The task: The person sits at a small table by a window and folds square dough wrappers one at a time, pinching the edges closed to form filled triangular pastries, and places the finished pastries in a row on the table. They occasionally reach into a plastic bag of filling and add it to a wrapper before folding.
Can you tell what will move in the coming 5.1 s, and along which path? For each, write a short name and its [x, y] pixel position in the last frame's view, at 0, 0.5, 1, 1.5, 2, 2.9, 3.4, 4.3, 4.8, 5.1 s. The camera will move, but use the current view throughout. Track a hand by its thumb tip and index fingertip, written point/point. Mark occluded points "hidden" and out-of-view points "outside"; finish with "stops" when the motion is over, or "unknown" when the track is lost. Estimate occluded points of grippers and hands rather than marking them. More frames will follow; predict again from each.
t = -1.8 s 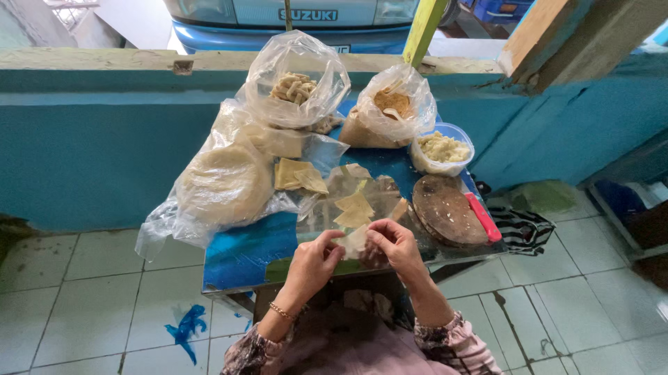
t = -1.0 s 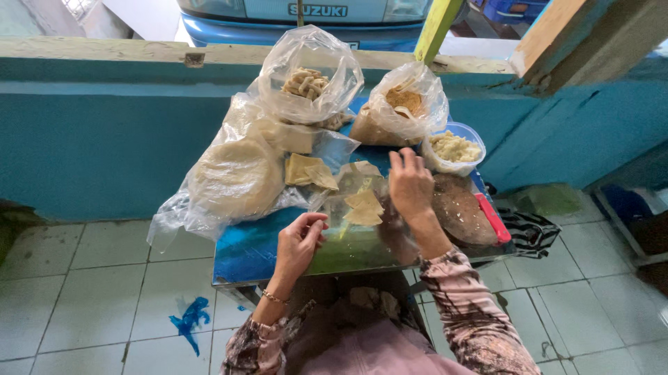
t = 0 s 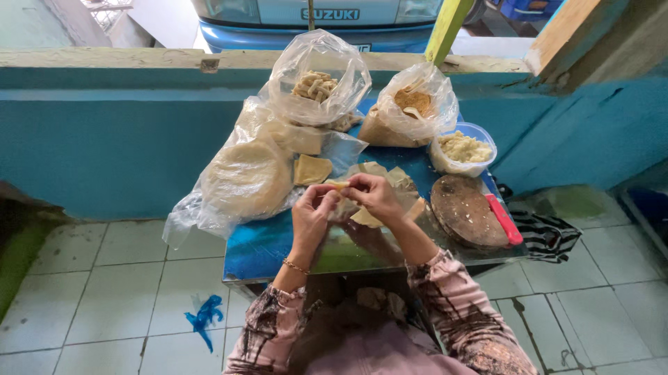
small bunch of dough wrappers: [336, 184] [348, 193] [351, 196] [353, 200] [353, 194] [357, 204] [355, 203] [344, 221] hidden hidden
triangular dough wrapper: hidden hidden hidden hidden hidden hidden hidden [389, 221] [392, 254] [384, 248]
left hand: [333, 192]/[335, 188] [344, 196]/[345, 197] [347, 200]/[349, 199] [349, 202]/[351, 200] [339, 197]/[339, 198] [355, 206]/[347, 197] [345, 201]/[344, 199] [342, 209]/[350, 205] [382, 266]/[374, 268] [376, 245]/[367, 248]
right hand: [343, 192]/[344, 187] [355, 205]/[354, 197] [357, 205]/[357, 198] [360, 203]/[359, 198] [368, 195]/[365, 191] [363, 199]/[359, 191] [367, 199]/[362, 189] [400, 211]/[400, 204] [409, 248]/[410, 243] [398, 241]/[397, 236]

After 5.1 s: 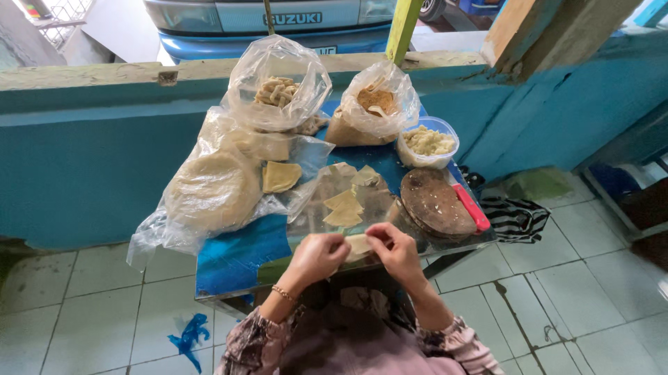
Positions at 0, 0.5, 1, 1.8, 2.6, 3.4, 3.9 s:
small bunch of dough wrappers: hidden hidden [329, 245] [344, 265] [338, 249] [337, 253] [344, 269]
triangular dough wrapper: [357, 247] [344, 225] stops
left hand: [348, 245]/[340, 249] [336, 229]/[326, 234] [321, 234]/[325, 229] [333, 249]/[330, 241] [339, 261]/[335, 252] [335, 263]/[336, 258] [330, 264]/[330, 265]
right hand: [370, 239]/[369, 234] [354, 233]/[351, 227] [354, 232]/[354, 224] [346, 252]/[345, 247] [350, 256]/[351, 248] [347, 261]/[344, 258] [352, 262]/[352, 258]

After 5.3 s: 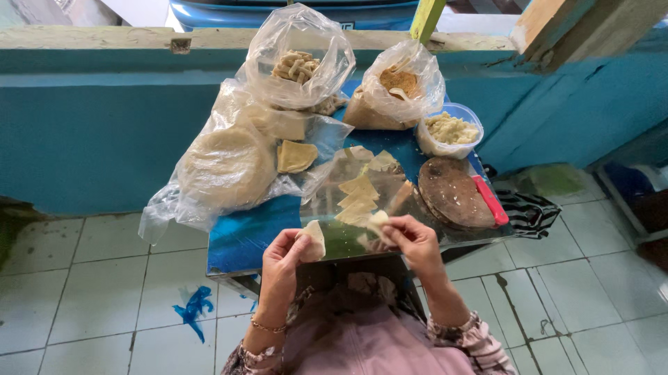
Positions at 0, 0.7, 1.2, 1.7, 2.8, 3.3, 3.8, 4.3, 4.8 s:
small bunch of dough wrappers: [312, 242] [305, 240] [333, 250] [331, 254] hidden hidden [340, 244] [352, 249] [361, 258]
triangular dough wrapper: [377, 222] [354, 228] [355, 227] [354, 227] [357, 218] stops
left hand: [304, 237]/[309, 236] [297, 236]/[302, 234] [324, 242]/[334, 238] [327, 247]/[333, 247] [354, 249]/[353, 251] [355, 226]/[343, 229] [335, 232]/[345, 219] [339, 240]/[342, 238] [347, 246]/[361, 245]
right hand: [387, 229]/[384, 221] [362, 243]/[353, 226] [369, 235]/[365, 225] [359, 241]/[361, 233] [386, 230]/[381, 229] [371, 228]/[372, 221] [375, 231]/[370, 226] [378, 244]/[379, 238] [389, 274]/[377, 265]

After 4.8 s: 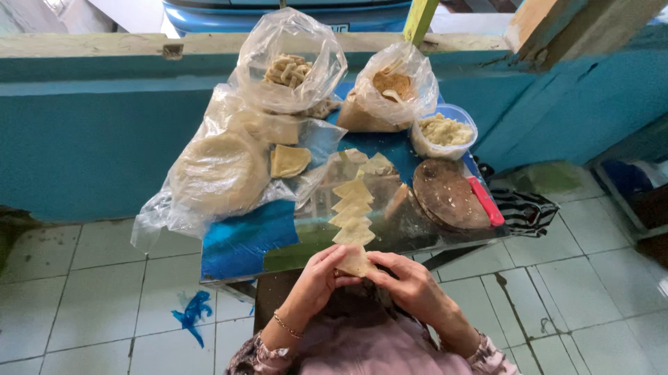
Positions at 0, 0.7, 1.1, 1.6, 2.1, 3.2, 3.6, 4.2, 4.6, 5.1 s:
small bunch of dough wrappers: [354, 262] [357, 243] [359, 251] stops
left hand: [340, 251]/[355, 249] [347, 249]/[344, 246] [346, 247]/[345, 243] [343, 245]/[343, 242] [346, 248]/[345, 242] [345, 249]/[343, 244] [346, 249]/[343, 244] [345, 246]/[345, 243] [346, 243]/[347, 236] [342, 207]/[343, 197]
right hand: [382, 279]/[370, 270] [377, 257]/[371, 248] [440, 160]/[440, 144] [438, 148]/[430, 138] [370, 246]/[346, 228] [374, 197]/[355, 179] [415, 147]/[424, 135] [427, 161]/[417, 152] [377, 188]/[360, 180] [380, 180]/[369, 171]

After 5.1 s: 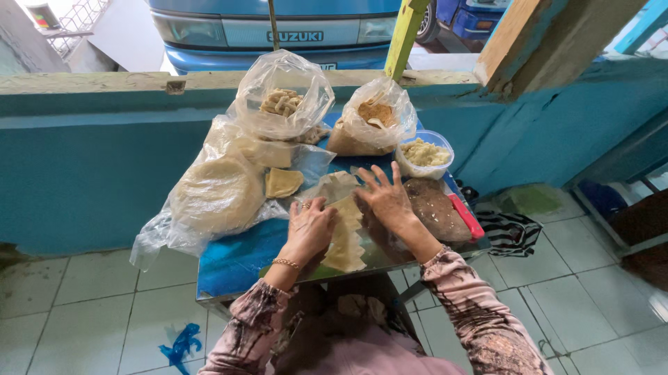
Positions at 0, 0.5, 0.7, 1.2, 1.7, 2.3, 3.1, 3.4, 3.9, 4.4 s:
thin pale dough wrapper: [358, 171] [358, 171] [358, 171] [358, 174] [361, 197] [371, 244] [388, 237] [383, 241] stops
left hand: [333, 223]/[334, 213] [336, 261]/[336, 257] [336, 263]/[335, 260] [342, 254]/[336, 253] [340, 249]/[336, 244] [365, 244]/[366, 241] [376, 266]/[376, 259] [374, 264]/[373, 257] [376, 270]/[376, 263] [377, 265]/[377, 262]
right hand: [368, 197]/[358, 189] [360, 251]/[338, 237] [359, 236]/[341, 220] [367, 187]/[373, 183] [379, 193]/[378, 196] [382, 240]/[381, 240] [425, 174]/[423, 166] [425, 173]/[429, 165] [382, 260]/[380, 238] [407, 197]/[410, 182]

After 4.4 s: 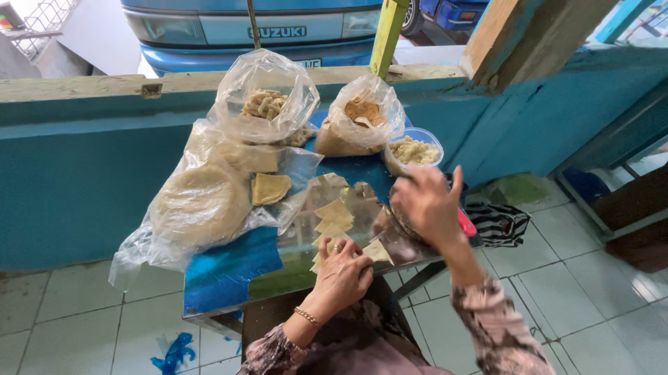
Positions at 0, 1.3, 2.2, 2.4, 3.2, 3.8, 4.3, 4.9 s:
white plastic spoon: [363, 122] [369, 108] [381, 115] [378, 117] [374, 121] [341, 254] [342, 256] [368, 172]
thin pale dough wrapper: [377, 252] [360, 250] [364, 210] [351, 186] [363, 180] stops
left hand: [370, 271]/[370, 268] [354, 246]/[353, 245] [359, 206]/[356, 204] [344, 175]/[342, 176] [329, 211]/[327, 209] [321, 272]/[325, 261] [327, 277]/[334, 257] [314, 269]/[307, 261]
right hand: [398, 200]/[400, 185] [382, 109]/[381, 113] [388, 115]/[388, 121] [385, 117]/[385, 123] [384, 123]/[384, 128] [357, 251]/[357, 249] [354, 253]/[354, 248] [389, 171]/[388, 174]

